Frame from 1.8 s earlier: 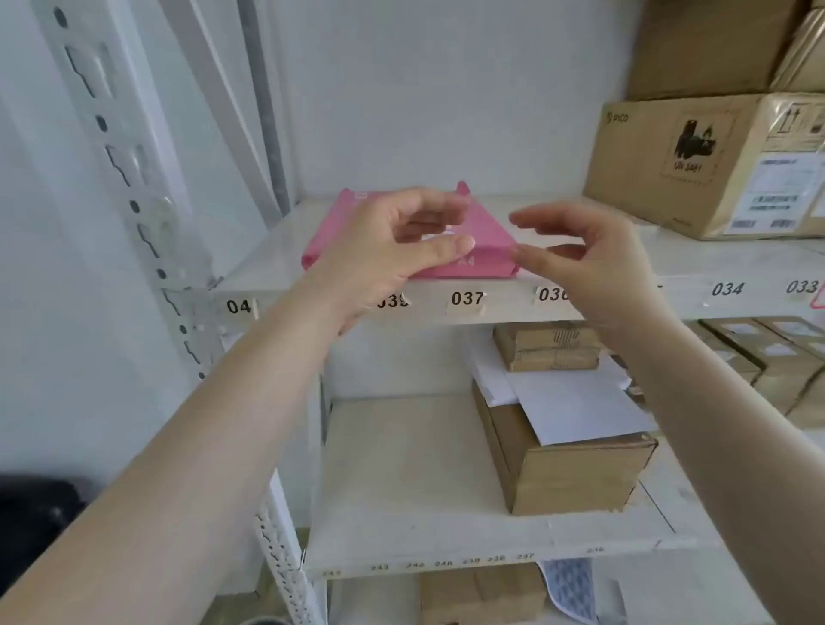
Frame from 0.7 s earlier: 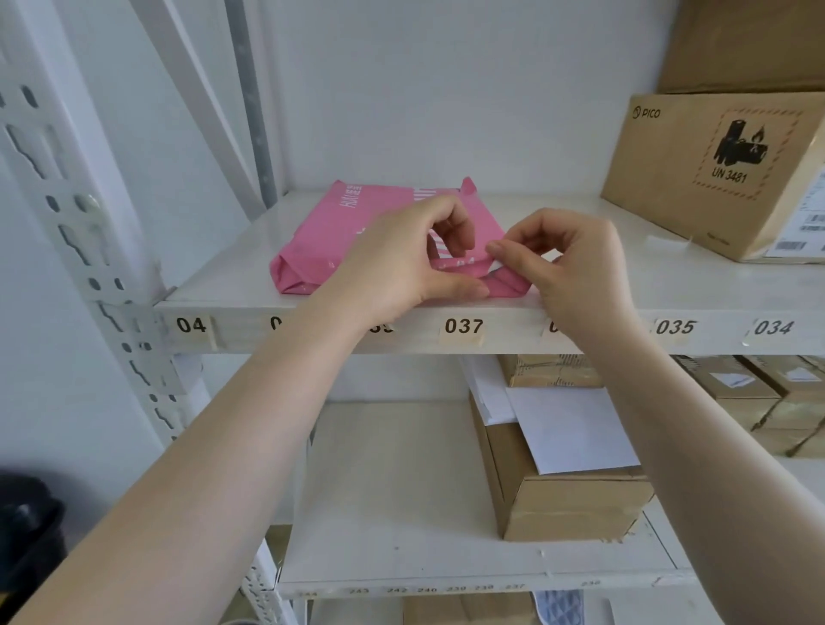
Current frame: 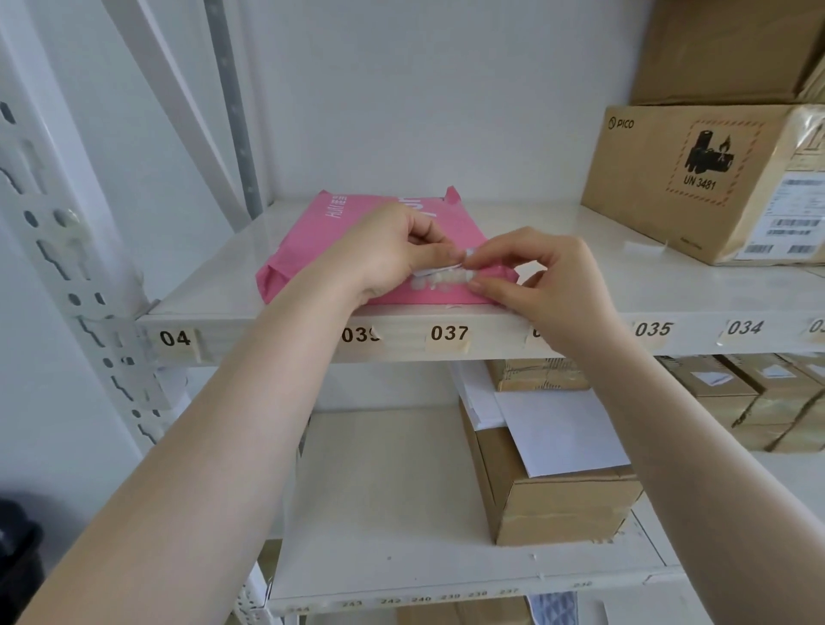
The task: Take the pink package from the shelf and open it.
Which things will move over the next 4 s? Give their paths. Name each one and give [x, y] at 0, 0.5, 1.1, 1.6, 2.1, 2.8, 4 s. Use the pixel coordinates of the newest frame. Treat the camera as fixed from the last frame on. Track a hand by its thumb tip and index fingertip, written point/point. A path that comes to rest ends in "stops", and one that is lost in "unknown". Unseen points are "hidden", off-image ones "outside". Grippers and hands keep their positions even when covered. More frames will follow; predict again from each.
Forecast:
pink paper package: [380, 238] [377, 239] [382, 239] [385, 244] [379, 241] [360, 236] [350, 232]
left hand: [468, 254]/[457, 260] [473, 263]/[457, 266] [429, 275]/[412, 267] [420, 254]/[397, 237] [408, 277]/[373, 252] [365, 296]/[363, 289] [373, 293]/[353, 297]
right hand: [468, 283]/[468, 266] [467, 301]/[470, 293] [419, 277]/[430, 266] [428, 324]/[432, 313] [412, 265]/[408, 253] [368, 262]/[371, 263] [367, 211]/[373, 215]

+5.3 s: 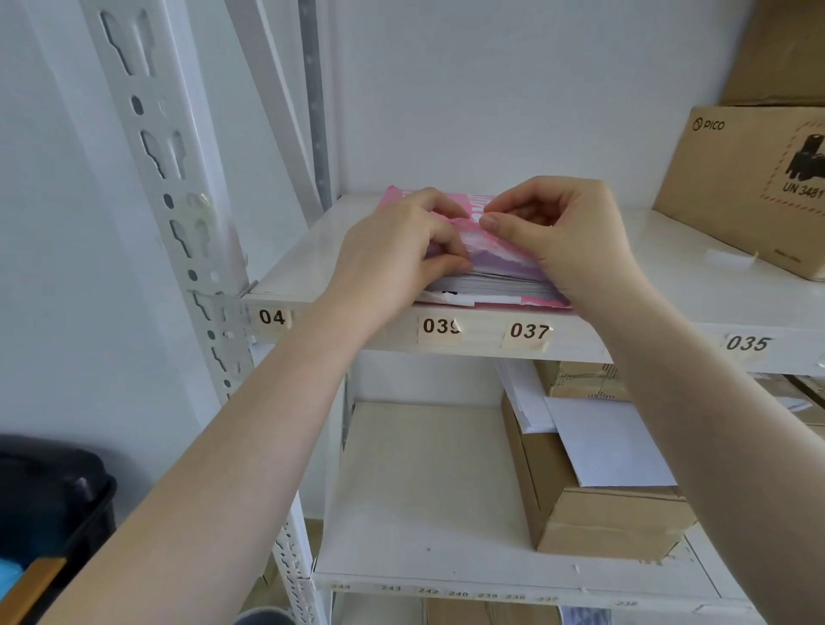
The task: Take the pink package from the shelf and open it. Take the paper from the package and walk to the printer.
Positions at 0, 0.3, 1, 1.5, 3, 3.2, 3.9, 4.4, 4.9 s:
white paper sheets: [492, 262] [496, 263] [496, 334] [489, 441] hidden hidden hidden hidden hidden
left hand: [472, 260]/[468, 264] [471, 256]/[470, 264] [472, 369]/[455, 378] [447, 511]/[423, 486] unknown
right hand: [480, 221]/[488, 214] [479, 221]/[487, 214] [622, 326]/[594, 342] [548, 430]/[540, 445] unknown

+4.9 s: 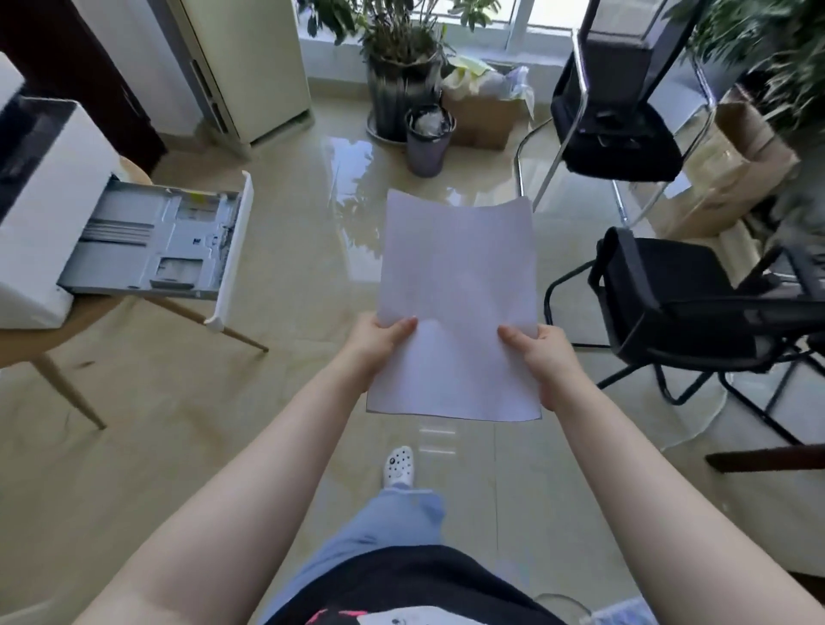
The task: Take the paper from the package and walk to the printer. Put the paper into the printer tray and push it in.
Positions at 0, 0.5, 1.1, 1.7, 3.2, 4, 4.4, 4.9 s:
white paper sheets: [458, 309] [421, 146] [314, 76] [218, 79] [160, 229] [157, 230] stops
left hand: [415, 322]/[415, 321] [394, 156]/[393, 164] [298, 82]/[297, 97] [199, 64]/[210, 104] [139, 242]/[152, 261] [151, 249]/[132, 266] [159, 258]/[122, 275] [210, 239]/[141, 288]
right hand: [500, 329]/[498, 334] [456, 153]/[454, 155] [342, 67]/[344, 74] [236, 61]/[247, 73] [171, 199]/[181, 202] [167, 203]/[172, 202] [182, 200]/[177, 191] [215, 227]/[192, 183]

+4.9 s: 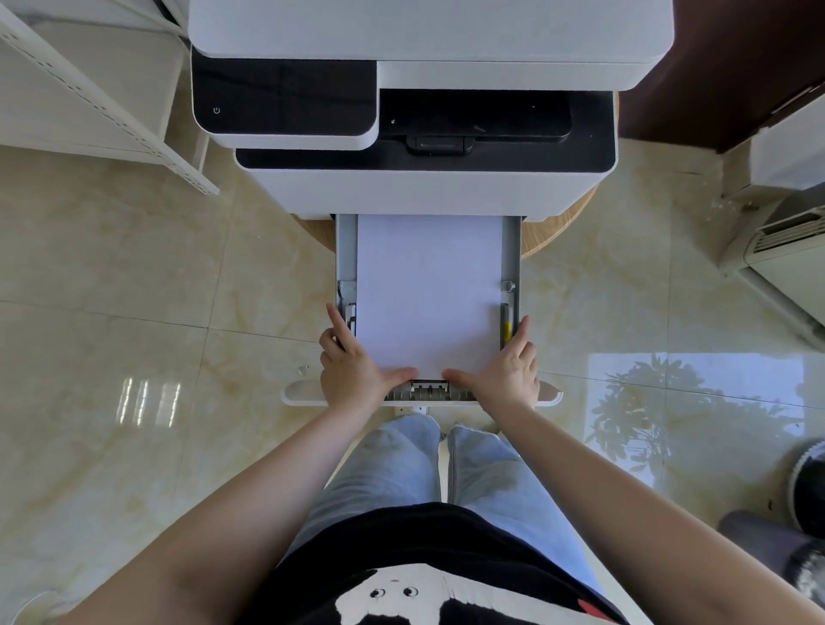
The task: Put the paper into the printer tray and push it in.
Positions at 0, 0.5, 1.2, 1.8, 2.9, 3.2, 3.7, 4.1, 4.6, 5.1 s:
left hand: [419, 373]/[329, 308] [416, 373]/[329, 305] [388, 289]/[357, 253] [388, 293]/[351, 257] [348, 330]/[339, 322] [350, 330]/[342, 323] [350, 330]/[347, 328] [353, 330]/[349, 332] [375, 359]/[366, 361] [401, 406]/[402, 401]
right hand: [442, 375]/[531, 321] [450, 375]/[532, 316] [473, 295]/[497, 251] [485, 294]/[506, 260] [509, 335]/[504, 341] [508, 338]/[503, 349] [505, 334]/[502, 341] [504, 332]/[505, 337] [484, 374]/[482, 390] [456, 398]/[453, 404]

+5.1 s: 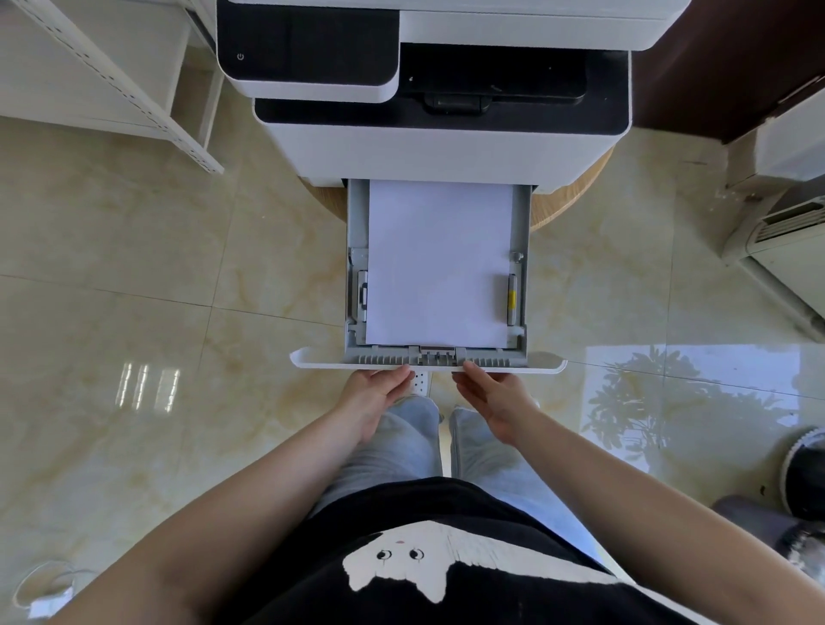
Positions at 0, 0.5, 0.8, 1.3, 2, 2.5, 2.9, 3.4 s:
gray printer paper tray: [438, 276] [438, 260] [437, 230] [437, 220] [435, 204] [434, 196] stops
left hand: [409, 370]/[410, 365] [407, 327]/[406, 325] [408, 256]/[412, 266] [416, 241]/[415, 249] [418, 191]/[420, 213] [420, 183]/[419, 192] [422, 175]/[419, 188] [423, 182]/[419, 195]
right hand: [463, 364]/[460, 370] [470, 322]/[466, 327] [465, 265]/[461, 271] [462, 244]/[461, 253] [454, 195]/[459, 209] [454, 188]/[456, 197] [446, 173]/[455, 197] [447, 173]/[453, 200]

